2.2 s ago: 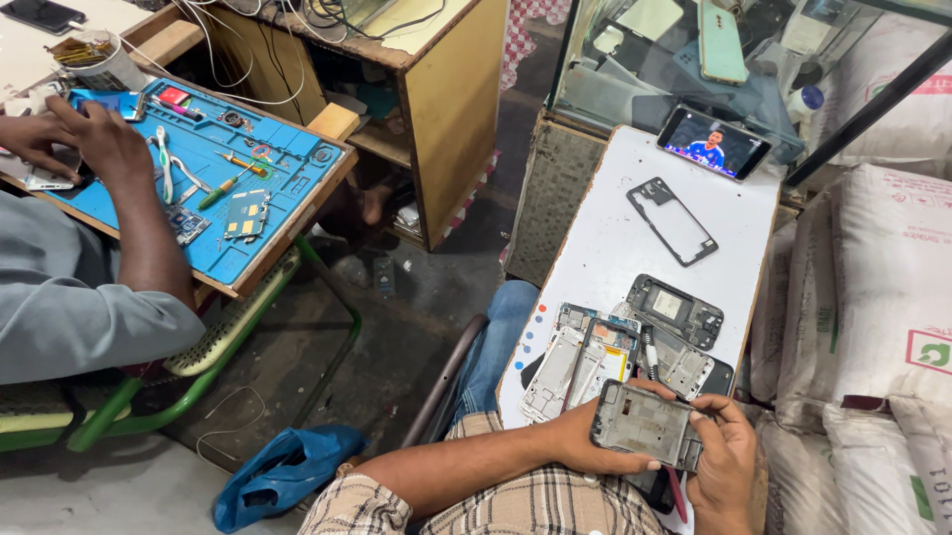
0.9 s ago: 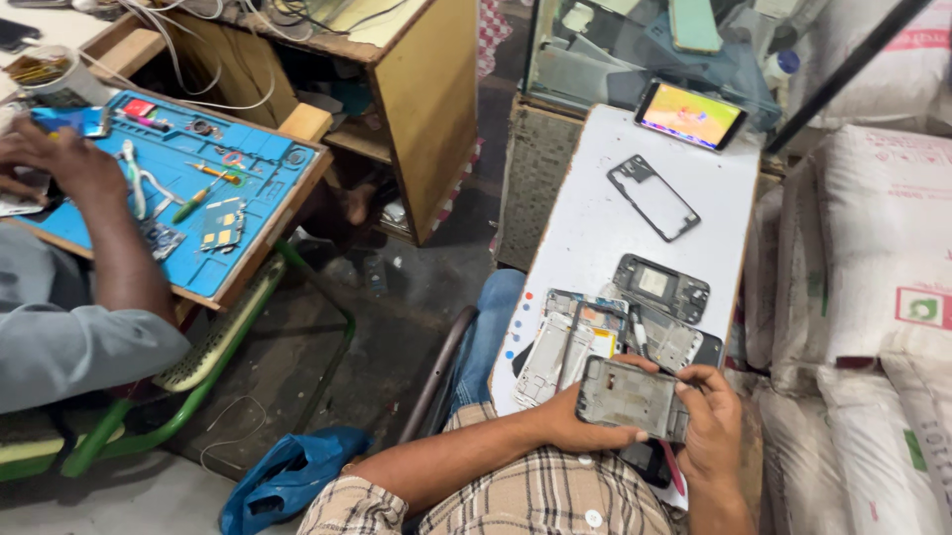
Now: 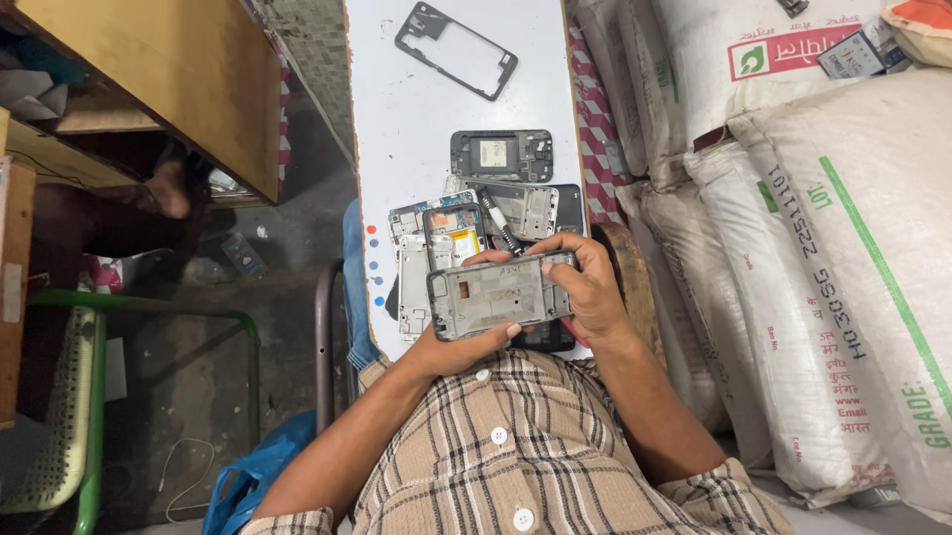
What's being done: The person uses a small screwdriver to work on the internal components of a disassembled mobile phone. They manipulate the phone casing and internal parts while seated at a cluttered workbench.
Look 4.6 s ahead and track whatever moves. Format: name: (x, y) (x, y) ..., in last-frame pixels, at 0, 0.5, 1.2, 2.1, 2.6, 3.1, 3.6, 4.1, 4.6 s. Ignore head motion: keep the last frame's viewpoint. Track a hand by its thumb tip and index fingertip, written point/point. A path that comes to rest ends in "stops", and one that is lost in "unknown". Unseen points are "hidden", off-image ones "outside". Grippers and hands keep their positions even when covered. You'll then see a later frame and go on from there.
grey metal phone midframe: (501, 294) (584, 363) (631, 421) stops
left hand: (511, 330)/(506, 259) (584, 401)/(596, 335) (624, 459)/(652, 396) stops
right hand: (547, 268)/(533, 256) (633, 350)/(629, 333) (672, 419)/(669, 404) stops

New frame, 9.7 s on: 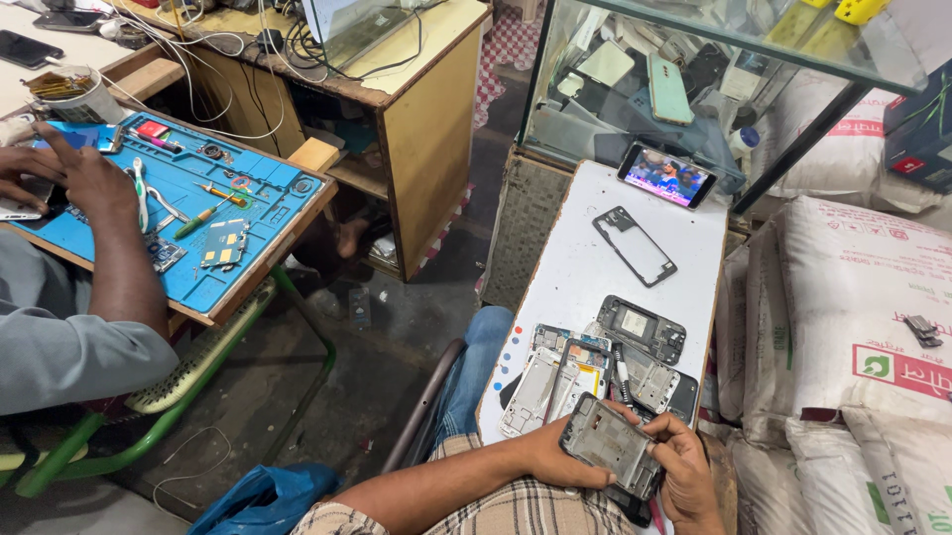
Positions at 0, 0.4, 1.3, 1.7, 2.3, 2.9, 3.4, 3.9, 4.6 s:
left hand: (606, 480)/(634, 422) (605, 479)/(635, 423) (606, 472)/(629, 418) (605, 473)/(627, 418) (605, 469)/(624, 413) (607, 466)/(624, 414) (608, 467)/(624, 413) (609, 466)/(624, 413) (613, 461)/(628, 410)

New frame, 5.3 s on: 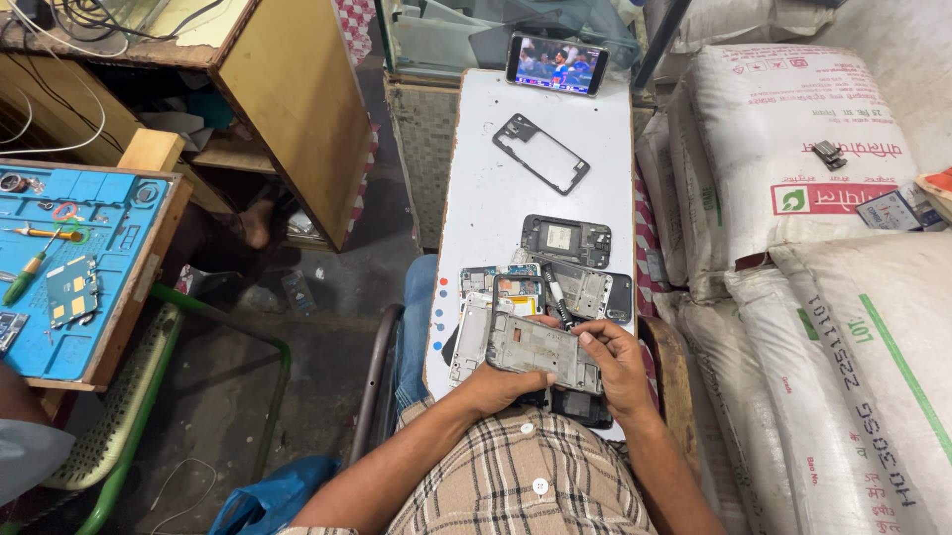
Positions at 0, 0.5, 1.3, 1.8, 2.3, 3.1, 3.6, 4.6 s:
grey metal phone midframe: (543, 354) (542, 352) (542, 353) (542, 353) (542, 354) (542, 353) (513, 326) (494, 309)
small thin screwdriver: (576, 331) (574, 331) (576, 333) (575, 332) (574, 333) (576, 333) (597, 329) hidden
left hand: (551, 379)/(555, 325) (552, 377)/(555, 326) (551, 377)/(555, 327) (551, 379)/(555, 328) (552, 380)/(553, 329) (550, 379)/(555, 323) (515, 338)/(513, 294) (496, 318)/(490, 279)
right hand: (584, 338)/(575, 334) (582, 337)/(574, 332) (582, 338)/(574, 333) (583, 338)/(574, 333) (583, 338)/(574, 333) (583, 338)/(575, 331) (602, 332)/(595, 323) (522, 384)/(551, 349)

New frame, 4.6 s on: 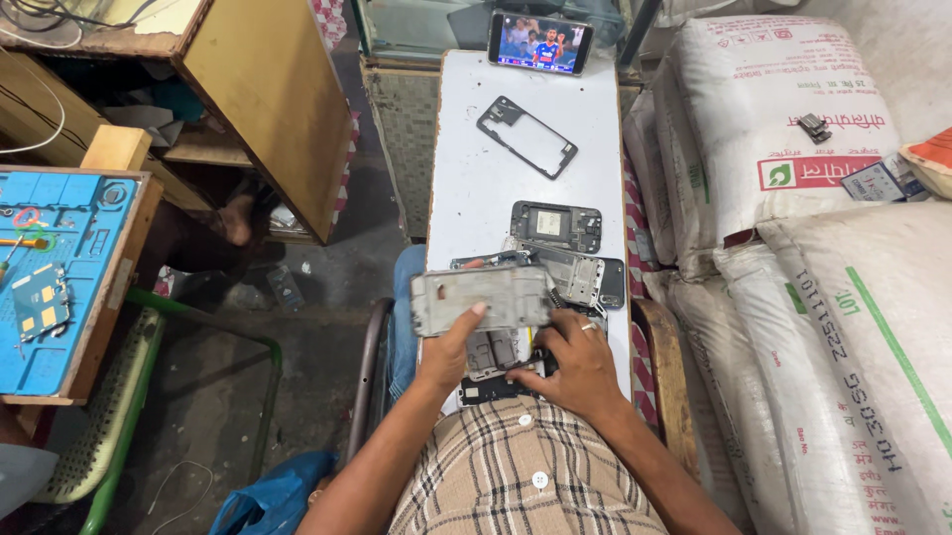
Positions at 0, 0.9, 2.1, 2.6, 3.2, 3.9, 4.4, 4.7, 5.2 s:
grey metal phone midframe: (480, 300) (491, 290) (496, 252) (501, 260) (506, 260) (559, 307) (554, 312) stops
small thin screwdriver: hidden hidden (611, 264) (593, 275) (578, 295) hidden hidden hidden hidden
black phone housing with white label: (556, 227) (558, 223) (562, 193) stops
black-edged phone chassis with silver plate: (567, 276) (561, 257) (563, 213) stops
dark blue phone back cover: (611, 284) (608, 277) (601, 249) stops
tablet body with yellow-edged battery: (495, 357) (504, 346) (494, 266) stops
thin dark phone bezel: (492, 263) (508, 241) (516, 227) stops
phone chassis with blue circuit board: (488, 265) (488, 253) (501, 200) stops
left hand: (483, 309)/(475, 269) (498, 296)/(489, 263) (505, 257)/(490, 219) (510, 267)/(499, 230) (513, 266)/(505, 233) (551, 328)/(573, 310) (526, 302)/(526, 274) stops
right hand: (512, 375)/(540, 338) (520, 394)/(534, 311) (615, 265)/(612, 254) (598, 275)/(603, 268) (578, 299)/(583, 292) (590, 315)/(592, 300) (590, 323)/(589, 307) (587, 326)/(588, 309) (582, 326)/(583, 311)

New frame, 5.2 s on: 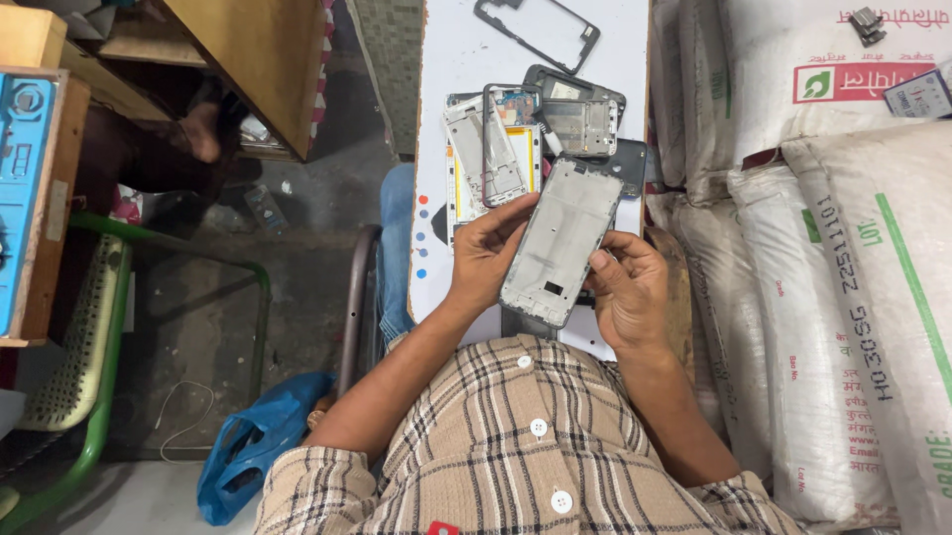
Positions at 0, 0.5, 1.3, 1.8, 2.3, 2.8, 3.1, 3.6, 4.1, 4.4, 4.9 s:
grey metal phone midframe: (561, 242) (556, 243) (615, 254) (620, 268) (622, 270) (616, 269) (613, 270) (616, 272) (541, 242) (531, 235) (543, 250)
small thin screwdriver: hidden hidden hidden hidden hidden hidden hidden hidden (598, 255) (623, 235) (634, 234)
left hand: (530, 226)/(535, 197) (519, 228)/(528, 191) (617, 307)/(594, 218) (616, 315)/(597, 226) (614, 313)/(604, 231) (616, 317)/(590, 217) (611, 324)/(569, 206) (614, 321)/(583, 215) (523, 224)/(567, 214) (497, 213)/(559, 216) (512, 218)/(575, 225)
right hand: (596, 256)/(597, 239) (582, 254)/(582, 241) (628, 258)/(594, 221) (626, 251)/(582, 226) (615, 255)/(574, 233) (615, 255)/(577, 233) (619, 250)/(579, 231) (619, 255)/(581, 234) (590, 252)/(590, 238) (613, 245)/(631, 229) (616, 234)/(630, 230)

